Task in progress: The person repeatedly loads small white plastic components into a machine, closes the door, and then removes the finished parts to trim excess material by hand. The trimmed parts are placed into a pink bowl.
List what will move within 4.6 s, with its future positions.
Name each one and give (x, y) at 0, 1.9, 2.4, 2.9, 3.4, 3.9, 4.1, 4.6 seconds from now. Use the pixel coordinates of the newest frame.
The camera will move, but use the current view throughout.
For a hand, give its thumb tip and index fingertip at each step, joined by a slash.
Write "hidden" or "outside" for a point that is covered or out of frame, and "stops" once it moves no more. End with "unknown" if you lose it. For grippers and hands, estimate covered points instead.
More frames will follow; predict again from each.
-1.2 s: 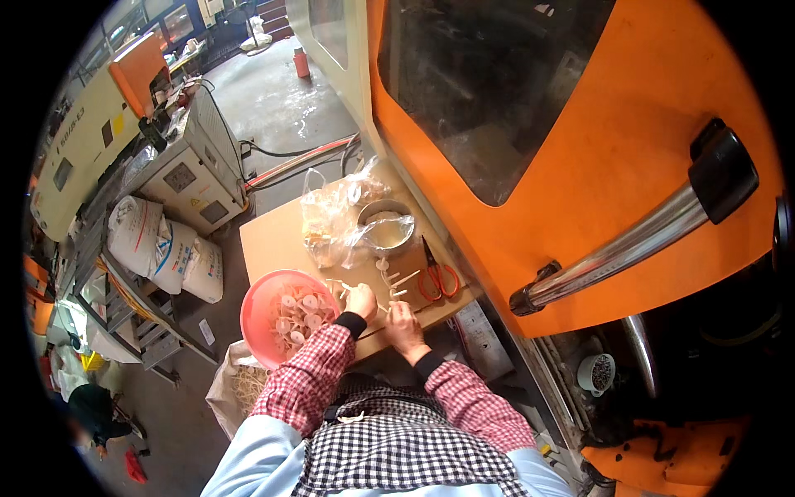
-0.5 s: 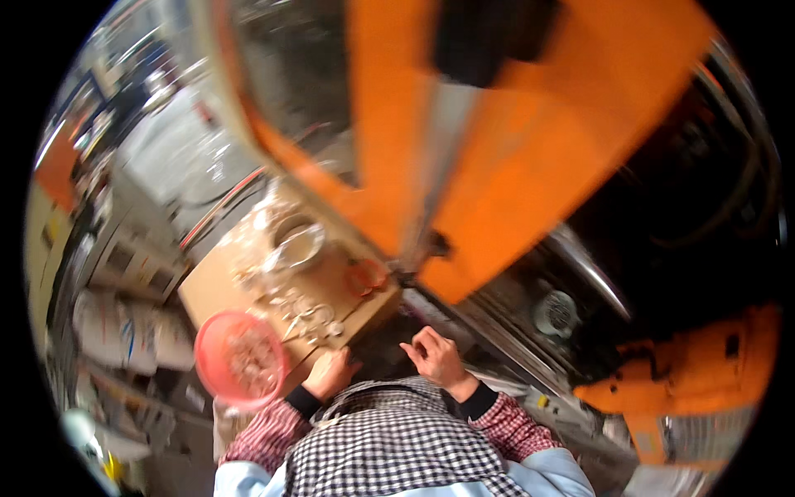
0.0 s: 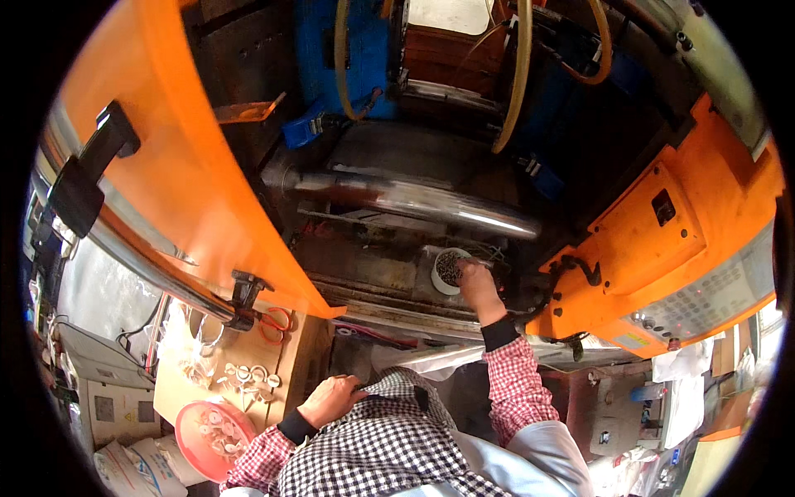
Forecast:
handful of small metal inserts: hidden (406, 299) (405, 300) (417, 293) (438, 265) (396, 243) hidden hidden
left hand: (366, 396)/(355, 390) (408, 278)/(418, 284) (410, 279)/(419, 285) (422, 274)/(429, 280) (435, 258)/(441, 266) (398, 231)/(410, 238) (391, 256)/(402, 262) (391, 281)/(401, 288)
right hand: (458, 278)/(458, 267) (452, 281)/(449, 276) (451, 281)/(450, 279) (454, 266)/(455, 260) (447, 263)/(446, 257) (422, 190)/(421, 186) (418, 102)/(419, 103) (401, 76)/(403, 77)

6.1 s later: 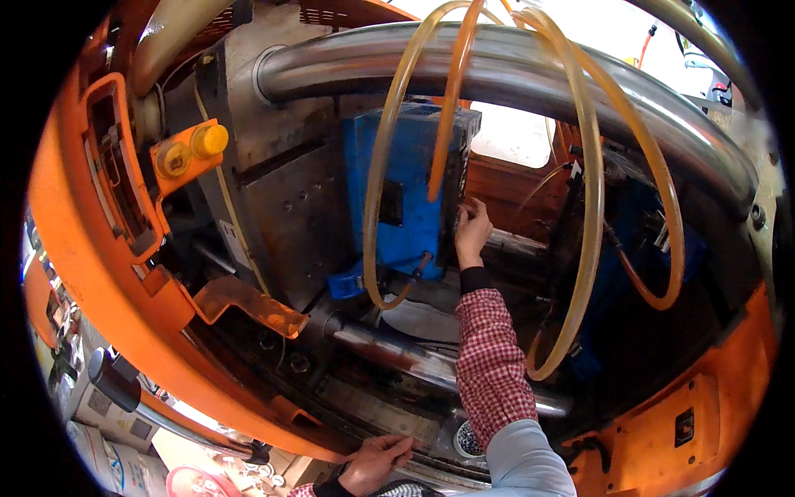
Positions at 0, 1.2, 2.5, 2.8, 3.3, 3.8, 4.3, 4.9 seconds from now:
left hand: (406, 439)/(412, 443) (392, 397)/(420, 408) (393, 417)/(412, 430) (391, 417)/(411, 430) (392, 415)/(403, 419) (392, 402)/(411, 419) (392, 431)/(415, 446) (392, 437)/(404, 441)
right hand: (465, 209)/(473, 200) (406, 416)/(402, 404) (467, 183)/(477, 176) (468, 184)/(477, 176) (460, 237)/(472, 211) (406, 422)/(403, 412) (483, 178)/(484, 178) (471, 162)/(473, 160)

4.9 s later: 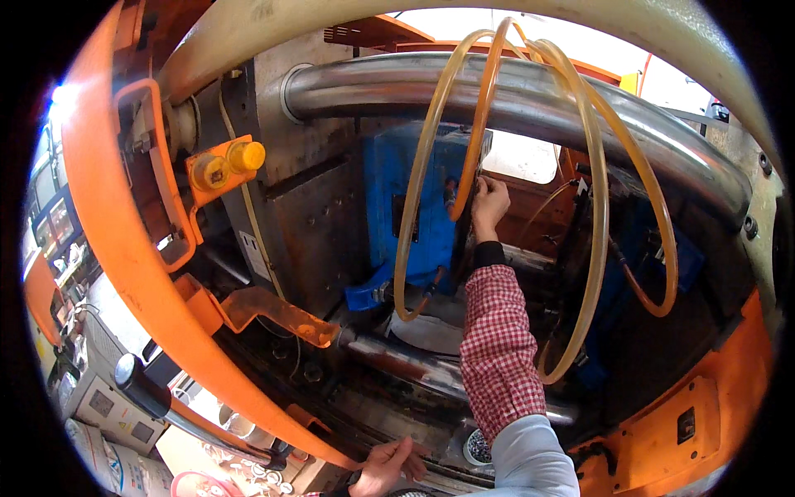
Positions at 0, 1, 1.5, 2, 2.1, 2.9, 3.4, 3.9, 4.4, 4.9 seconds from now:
orange sliding machine door with window and handle: (149, 298) (149, 298) (149, 298) (186, 270) (211, 255) (453, 320) (431, 388) (333, 327) stops
white plastic runner with round molded parts: (267, 477) (267, 477) (267, 477) (267, 477) (267, 477) (267, 477) (267, 477) (267, 477) (231, 468) outside
left hand: (404, 444)/(415, 449) (404, 453)/(410, 464) (394, 470)/(400, 471) (263, 441)/(253, 425) (263, 435)/(262, 427) outside outside outside outside outside
right hand: (482, 181)/(484, 178) (483, 223)/(477, 206) (480, 243)/(475, 229) (476, 252)/(473, 240) (473, 263)/(471, 251) outside outside (293, 496)/(297, 487) (244, 460)/(245, 462) outside

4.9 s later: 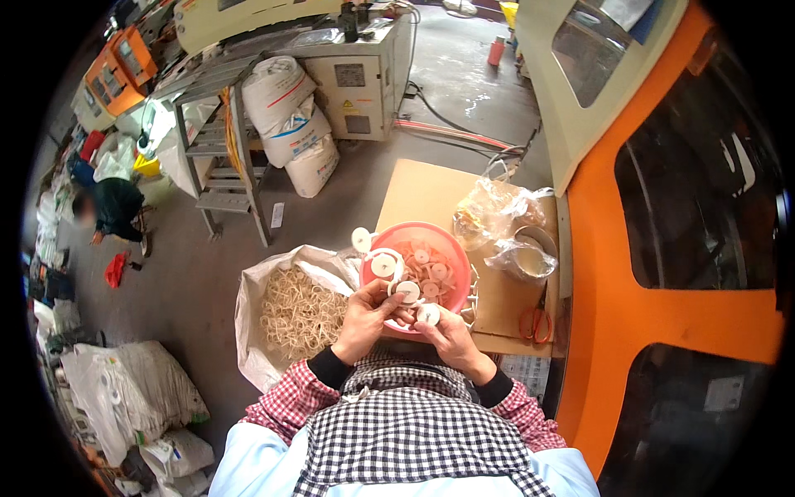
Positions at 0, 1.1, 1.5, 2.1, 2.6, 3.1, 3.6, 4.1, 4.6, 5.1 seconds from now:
white plastic runner with round molded parts: (394, 277) (391, 271) (388, 281) (395, 286) (385, 284) (381, 274) (365, 274) (268, 295) hidden hidden
small white plastic disc with stem: (384, 265) (385, 267) (389, 275) (396, 285) (395, 286) (395, 287) (403, 310) (409, 276) (410, 293) hidden
left hand: (401, 295)/(405, 290) (393, 295)/(395, 294) (395, 298)/(401, 300) (378, 295)/(382, 287) (371, 286)/(389, 291) (385, 294)/(385, 293) (377, 291)/(383, 287) (287, 310)/(282, 305) (410, 304)/(406, 283) (409, 267)/(404, 250)
right hand: (420, 322)/(414, 311) (405, 296)/(398, 288) (407, 313)/(405, 305) (421, 265)/(415, 242) (400, 299)/(393, 280) (413, 254)/(418, 259) (403, 301)/(402, 296) (417, 271)/(409, 266) (419, 300)/(415, 288) (477, 306)/(485, 307)

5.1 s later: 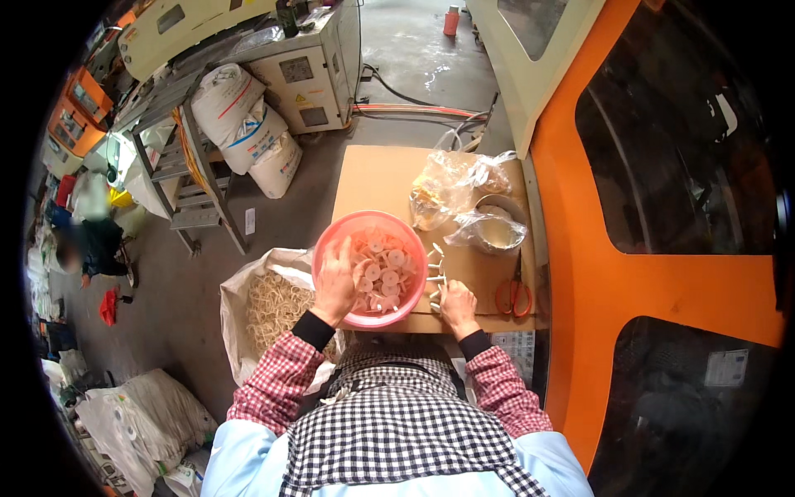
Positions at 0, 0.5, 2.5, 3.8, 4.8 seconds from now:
white plastic runner with round molded parts: (437, 276) (386, 274) (357, 271) (350, 282) (327, 278)
small white plastic disc with stem: hidden hidden (352, 240) (369, 257) (365, 272)
small white plastic disc with stem: hidden hidden (358, 265) (354, 278) (338, 276)
left hand: (360, 258)/(352, 242) (389, 288)/(406, 279) (347, 294)/(345, 274) (335, 292)/(340, 280) (328, 278)/(340, 276)
right hand: (445, 285)/(454, 285) (401, 293)/(391, 296) (368, 285)/(364, 286) (366, 266)/(353, 250) (367, 289)/(357, 272)

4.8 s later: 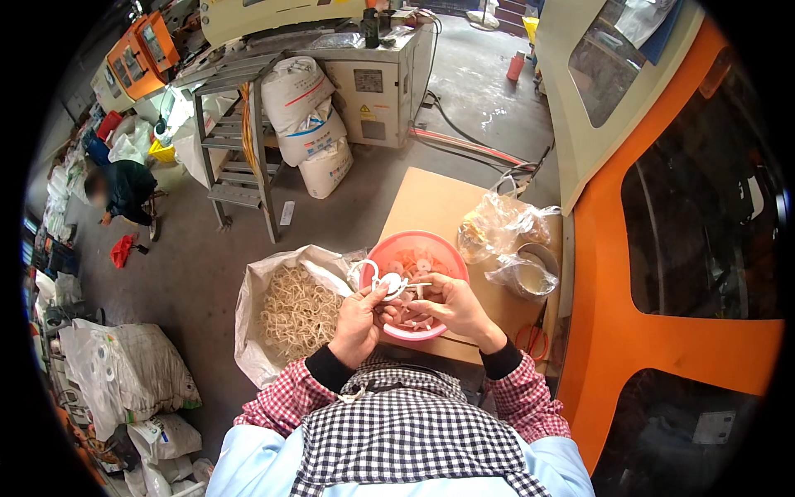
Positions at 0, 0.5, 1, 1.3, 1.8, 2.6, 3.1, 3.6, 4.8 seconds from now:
white plastic runner with round molded parts: (385, 283) (385, 281) (383, 271) (386, 268) (293, 289) hidden hidden hidden hidden
small white plastic disc with stem: (391, 285) (394, 286) (396, 289) (404, 300) (411, 282) (442, 318) (426, 315) (408, 312) hidden
left hand: (382, 284)/(393, 285) (392, 295)/(398, 290) (389, 282)/(400, 285) (387, 283)/(391, 275) (316, 304)/(298, 285) (405, 307)/(418, 288) (393, 287)/(394, 283) (383, 313)/(397, 306) (387, 429)/(391, 426)
right hand: (417, 303)/(410, 286) (427, 285)/(426, 298) (420, 289)/(417, 271) (413, 295)/(409, 286) (419, 283)/(419, 287) (450, 320)/(449, 322) (419, 305)/(432, 291) (409, 325)/(420, 299) (472, 439)/(474, 440)

